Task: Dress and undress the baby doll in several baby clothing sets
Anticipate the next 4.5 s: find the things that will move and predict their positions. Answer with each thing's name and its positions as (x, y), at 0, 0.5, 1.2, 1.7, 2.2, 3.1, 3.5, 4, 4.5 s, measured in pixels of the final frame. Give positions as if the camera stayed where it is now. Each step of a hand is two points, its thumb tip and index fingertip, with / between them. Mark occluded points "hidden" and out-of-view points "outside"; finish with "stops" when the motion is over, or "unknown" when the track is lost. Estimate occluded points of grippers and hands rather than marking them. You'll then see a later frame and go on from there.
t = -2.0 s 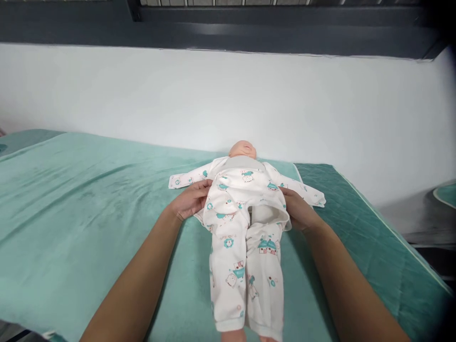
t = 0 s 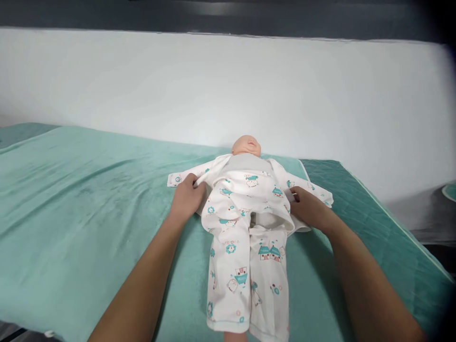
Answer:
left hand: (203, 184)/(200, 188) (195, 180)/(195, 179) (213, 179)/(214, 180) (203, 169)/(210, 174) (205, 173)/(205, 183) (181, 179)/(181, 170) (209, 206)/(214, 205) (225, 238)/(236, 228) (239, 243)/(241, 221)
right hand: (285, 201)/(287, 198) (294, 192)/(296, 189) (282, 195)/(284, 193) (307, 185)/(310, 188) (300, 186)/(300, 176) (279, 201)/(281, 176) (283, 212)/(279, 208) (280, 248)/(271, 238) (264, 246)/(260, 235)

